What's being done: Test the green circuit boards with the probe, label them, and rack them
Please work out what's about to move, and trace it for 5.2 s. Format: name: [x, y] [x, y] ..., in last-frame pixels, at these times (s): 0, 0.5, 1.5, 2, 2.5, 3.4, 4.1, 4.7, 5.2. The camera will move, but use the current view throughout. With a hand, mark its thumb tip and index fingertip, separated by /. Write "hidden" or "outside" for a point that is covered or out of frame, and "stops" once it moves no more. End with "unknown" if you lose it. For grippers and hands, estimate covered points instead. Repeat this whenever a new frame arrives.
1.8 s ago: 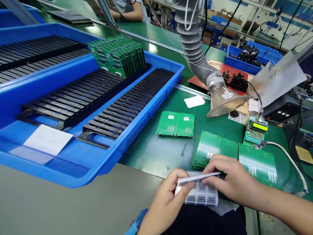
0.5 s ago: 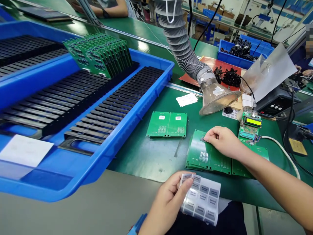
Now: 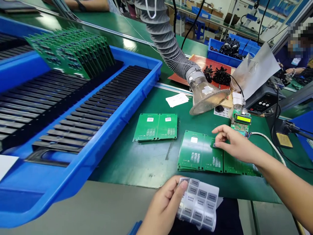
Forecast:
sheet of sticker labels: [198, 203] [208, 198] hidden hidden [212, 208] [181, 193] [193, 191] [190, 190] [192, 201]
green circuit board: [241, 162] [241, 162] [241, 162] [241, 162] [228, 150] [158, 126] stops
left hand: [187, 182]/[189, 195] [197, 179]/[191, 197] unknown
right hand: [217, 142]/[214, 134] [206, 168]/[203, 165] [242, 143]/[241, 138] [252, 149]/[248, 145] [232, 174]/[234, 154] [164, 148]/[165, 135] [198, 186]/[187, 167] [204, 178]/[197, 180] [198, 140]/[201, 145]

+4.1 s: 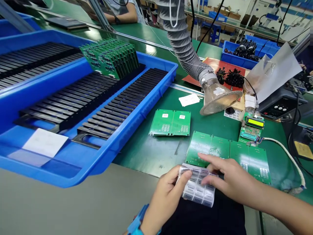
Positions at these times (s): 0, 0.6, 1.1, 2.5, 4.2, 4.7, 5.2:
sheet of sticker labels: [198, 185] [195, 184] [197, 195] [211, 194] hidden hidden [208, 212]
green circuit board: [250, 161] [250, 161] [250, 161] [250, 161] [250, 161] [250, 161] [220, 148]
left hand: [191, 171]/[193, 181] [189, 173]/[192, 181] [189, 174]/[192, 177] [203, 179]/[207, 185] unknown
right hand: [203, 181]/[194, 162] [209, 175]/[202, 176] [206, 139]/[208, 144] [205, 176]/[203, 177] [263, 154]/[256, 148] [262, 155]/[260, 153] [226, 174]/[230, 154]

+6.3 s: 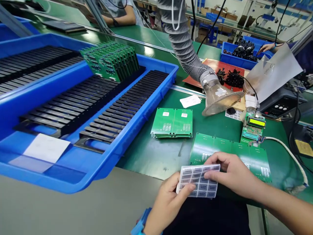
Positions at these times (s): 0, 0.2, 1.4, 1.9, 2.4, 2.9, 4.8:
sheet of sticker labels: [199, 181] [202, 189] [202, 192] [205, 192] [216, 196] [216, 192] hidden
left hand: [192, 181]/[192, 182] [195, 182]/[194, 171] [195, 174]/[197, 184] [196, 173]/[197, 178] [205, 179]/[207, 183] [206, 176]/[205, 189] unknown
right hand: [203, 179]/[204, 174] [208, 179]/[209, 181] [206, 141]/[206, 146] [226, 144]/[222, 139] [213, 178]/[212, 175] [213, 178]/[209, 169] [260, 152]/[254, 148]

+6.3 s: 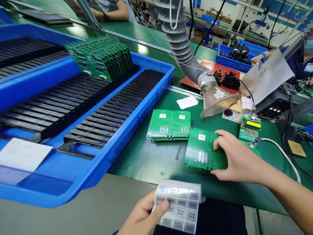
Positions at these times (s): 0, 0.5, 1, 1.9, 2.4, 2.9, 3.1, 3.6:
sheet of sticker labels: [179, 206] [194, 185] [199, 186] [198, 191] [201, 199] [213, 196] [215, 196] [217, 192]
green circuit board: [207, 150] [168, 122] stops
left hand: [171, 201]/[178, 196] [185, 177]/[191, 171] [194, 175]/[187, 155] [190, 174]/[190, 170] [193, 176]/[191, 190] [204, 178]/[206, 179] [206, 177]/[209, 177] [204, 179]/[209, 174]
right hand: [214, 170]/[215, 153] [178, 144]/[178, 130] [207, 176]/[201, 181] [206, 145]/[207, 151] [216, 141]/[214, 135] [223, 149]/[218, 147] [221, 163]/[219, 160] [211, 174]/[209, 179]

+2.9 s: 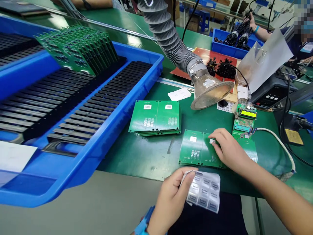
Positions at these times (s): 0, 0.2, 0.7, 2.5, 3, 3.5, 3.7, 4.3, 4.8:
sheet of sticker labels: [203, 190] [205, 189] [206, 186] hidden [213, 204] [202, 206] [198, 205] [197, 179] [202, 183]
green circuit board: [247, 149] [247, 149] [247, 149] [247, 149] [237, 150] [202, 151] [178, 138] [156, 113] [156, 113]
right hand: [215, 142]/[209, 140] [211, 156]/[208, 154] [200, 168]/[198, 174] [250, 145]/[247, 145] [239, 170]/[240, 155] [208, 172]/[205, 151] [189, 163]/[183, 136] [193, 169]/[195, 161] [205, 176]/[205, 178]

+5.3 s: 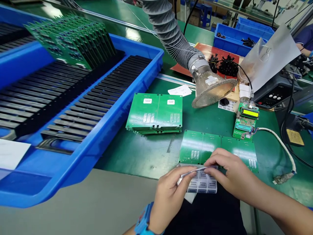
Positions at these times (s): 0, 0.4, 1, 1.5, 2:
sheet of sticker labels: [200, 180] [193, 180] [193, 187] [200, 188] [209, 187]
left hand: [193, 174]/[198, 170] [187, 170]/[188, 175] [188, 173]/[189, 177] [188, 173]/[196, 173] [197, 170]/[195, 186]
right hand: [207, 168]/[205, 172] [204, 162]/[202, 167] [195, 138]/[195, 139] [214, 140]/[208, 136] [208, 164]/[205, 162]

